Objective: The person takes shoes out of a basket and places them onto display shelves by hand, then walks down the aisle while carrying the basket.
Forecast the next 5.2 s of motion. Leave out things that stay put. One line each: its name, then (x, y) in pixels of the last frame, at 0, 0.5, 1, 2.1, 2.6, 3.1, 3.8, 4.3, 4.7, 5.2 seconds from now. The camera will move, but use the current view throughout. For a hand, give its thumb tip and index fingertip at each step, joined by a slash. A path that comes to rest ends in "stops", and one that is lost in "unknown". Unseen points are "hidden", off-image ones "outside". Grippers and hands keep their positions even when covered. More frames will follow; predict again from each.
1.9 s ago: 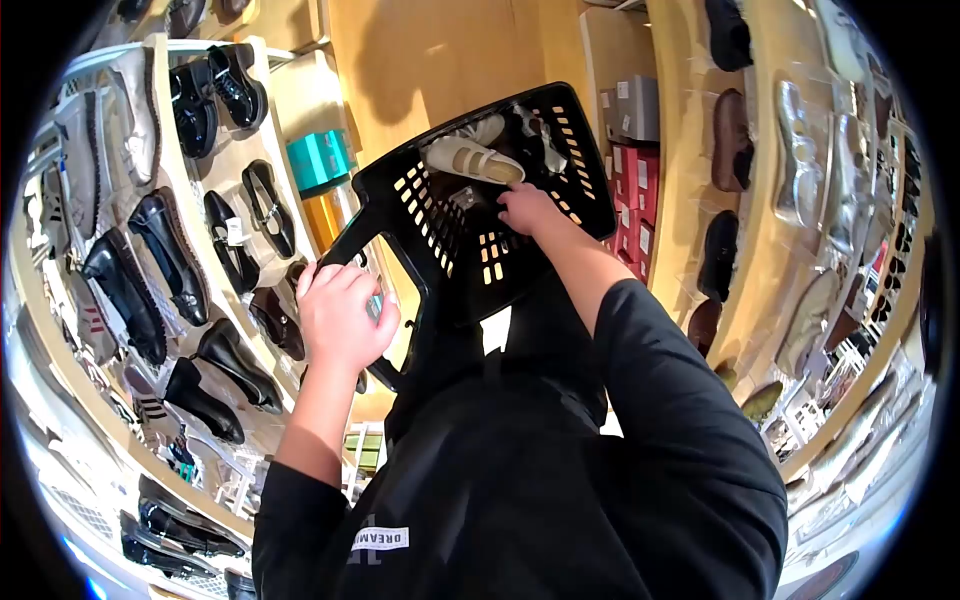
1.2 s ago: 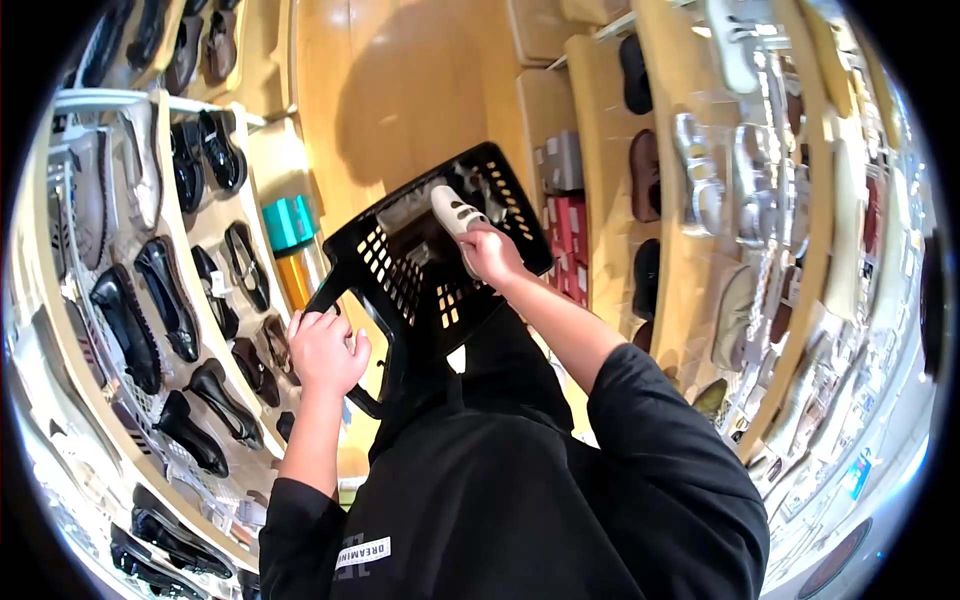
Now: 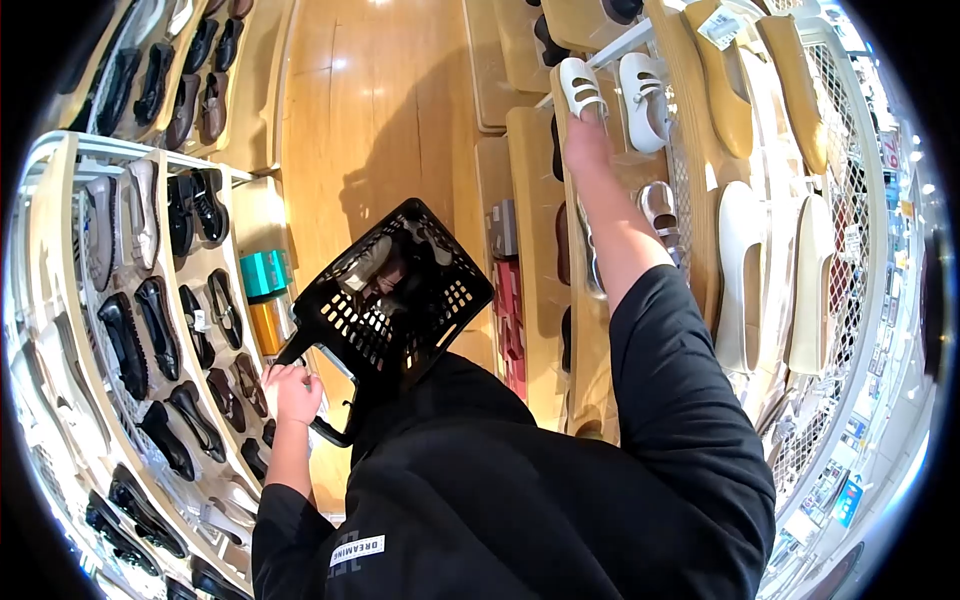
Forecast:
black plastic shopping basket: (393, 291) (399, 286) (400, 281) (419, 293) (408, 324) (386, 336) (410, 322) stops
left hand: (314, 375)/(306, 384) (320, 363)/(314, 370) (331, 356)/(323, 364) (338, 352)/(328, 359) (341, 377)/(332, 373) (341, 388)/(331, 383) (346, 389)/(332, 385) (348, 390)/(337, 387) stops
right hand: (569, 127)/(573, 125) (641, 133)/(651, 119) (650, 147)/(655, 133) (497, 386)/(498, 367) (473, 459)/(483, 447) (472, 489)/(482, 479) (516, 436)/(523, 422) (516, 418)/(522, 407) stops

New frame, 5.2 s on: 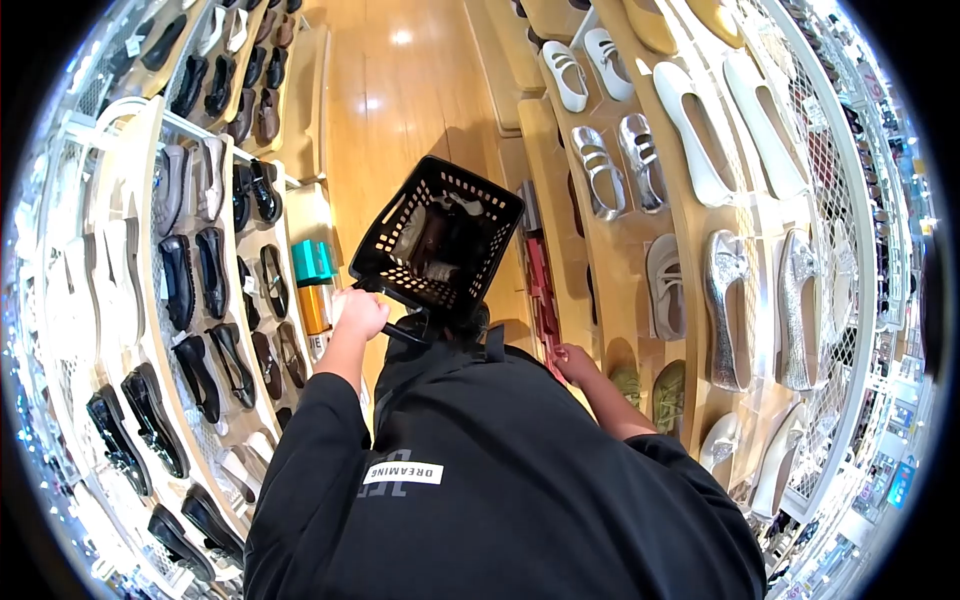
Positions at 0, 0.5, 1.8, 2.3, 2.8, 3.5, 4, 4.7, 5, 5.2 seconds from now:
black plastic shopping basket: (438, 240) (436, 243) (429, 245) (427, 247) (429, 245) (428, 243) (421, 238) (411, 239) stops
right hand: (550, 357)/(556, 350) (552, 357)/(555, 349) (548, 360)/(555, 352) (551, 355)/(553, 348) (550, 362)/(554, 357) (549, 360)/(551, 353) (541, 353)/(544, 348) (471, 334)/(481, 320) (424, 344)/(429, 322) (405, 343)/(409, 324)

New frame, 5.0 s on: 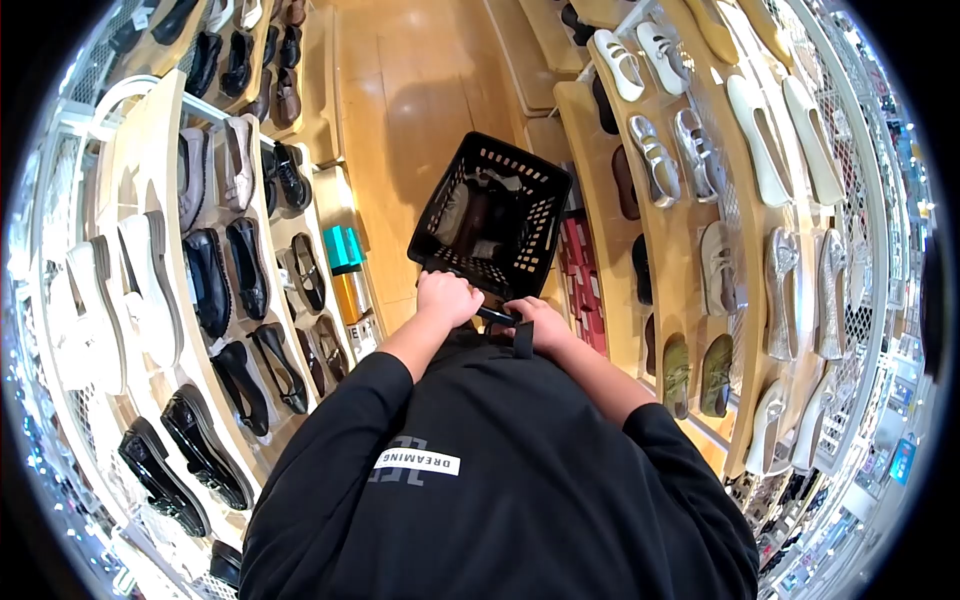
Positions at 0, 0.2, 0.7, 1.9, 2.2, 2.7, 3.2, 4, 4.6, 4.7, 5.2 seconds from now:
right hand: (508, 330)/(510, 307) (488, 330)/(490, 311) (476, 333)/(488, 319) (484, 321)/(492, 308) (487, 321)/(496, 309) (490, 319)/(499, 307) (493, 317)/(503, 305) (493, 317)/(502, 304) (492, 317)/(501, 304) (491, 318)/(501, 304) (481, 318)/(489, 303)

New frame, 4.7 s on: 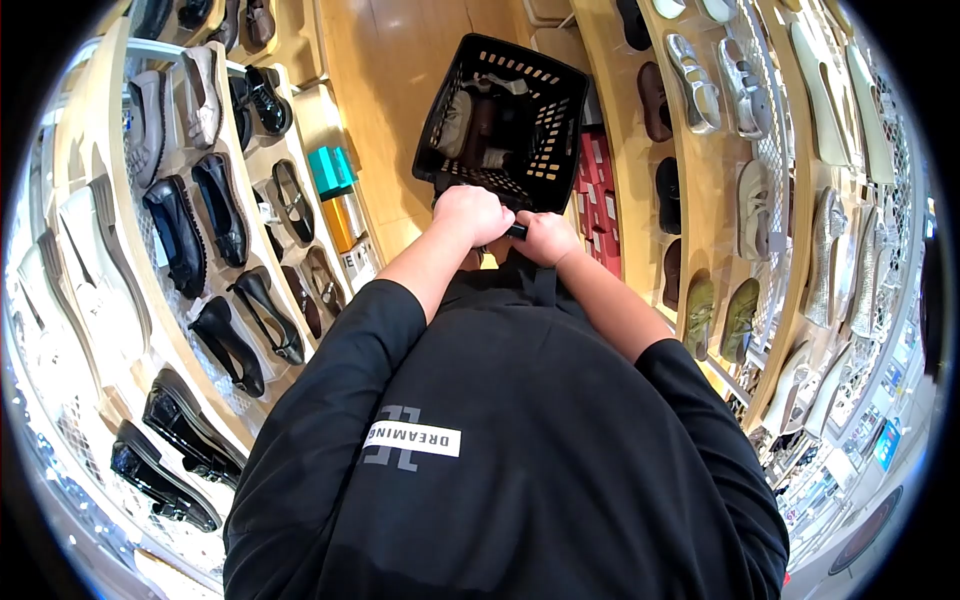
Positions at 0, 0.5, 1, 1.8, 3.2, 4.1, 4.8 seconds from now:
black plastic shopping basket: (501, 126) (505, 125) (514, 125) (515, 115) (475, 79) (535, 116) (535, 119)
beige lace-up sneaker: (456, 123) (456, 123) (456, 123) (456, 123) (473, 105) (693, 203) (698, 206)
left hand: (503, 213)/(482, 223) (490, 211)/(473, 220) (449, 187)/(441, 181) (401, 144)/(389, 117) (399, 132)/(400, 104) (414, 114)/(407, 93) (416, 116)/(405, 95)
right hand: (511, 244)/(522, 227) (499, 244)/(507, 226) (485, 246)/(492, 212) (560, 216)/(567, 199) (449, 124)/(464, 111) (691, 254)/(702, 247) (719, 254)/(716, 251)

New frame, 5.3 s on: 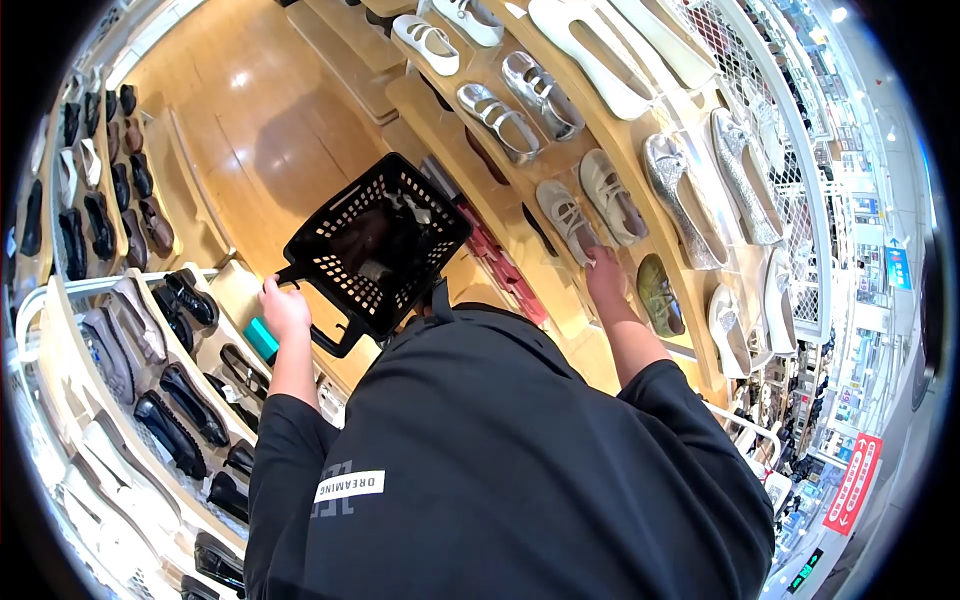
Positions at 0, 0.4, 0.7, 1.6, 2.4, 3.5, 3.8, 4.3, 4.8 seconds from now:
black plastic shopping basket: (377, 244) (376, 245) (375, 245) (373, 238) (358, 228) (285, 216) (278, 211) (276, 195) (285, 204)
left hand: (288, 292)/(275, 278) (290, 296)/(276, 282) (295, 309)/(280, 298) (325, 343)/(306, 336) (341, 328)/(336, 319) (279, 296)/(263, 280) (250, 293)/(244, 277) (248, 287)/(247, 267) (250, 292)/(250, 274)
right hand: (588, 266)/(590, 253) (549, 304)/(551, 291) (539, 311)/(538, 296) (487, 262)/(482, 255) (480, 256)/(477, 248) (382, 244)/(384, 237) (351, 242)/(356, 236) (327, 235)/(331, 234) (302, 258)/(306, 258)

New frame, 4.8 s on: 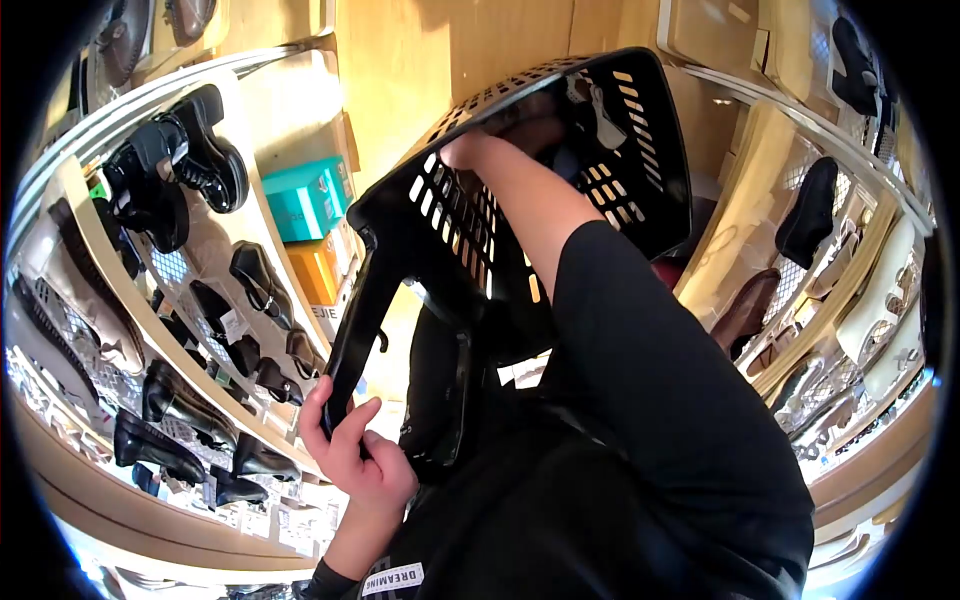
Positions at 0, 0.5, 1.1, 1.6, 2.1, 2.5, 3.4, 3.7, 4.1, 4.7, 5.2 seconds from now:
black plastic shopping basket: (518, 195) (593, 216) (624, 294) (642, 311) (639, 279) (630, 270) (628, 302) (621, 320) (585, 394) (576, 451) (583, 452)
brown leather lace-up shoe: (513, 138) (515, 155) (616, 278) (646, 291) (698, 284) (699, 270) (704, 288) stops
left hand: (364, 436)/(371, 401) (373, 430)/(379, 394) (380, 406)/(393, 383) (385, 404)/(398, 383) (376, 399)/(383, 371) (375, 402)/(380, 369) (382, 398)/(390, 364) (384, 382)/(388, 353) (417, 423)/(418, 401) (483, 490)/(479, 454) (500, 483)/(504, 462)
right hand: (433, 149)/(437, 145) (513, 206)/(544, 182) (622, 381)/(629, 369) (664, 399)/(668, 392) (698, 351)/(700, 342) (699, 330)/(699, 322) (627, 405)/(625, 395) (582, 432)/(583, 421) (540, 445)/(543, 437) (570, 478)/(578, 460) (585, 482)/(596, 463)

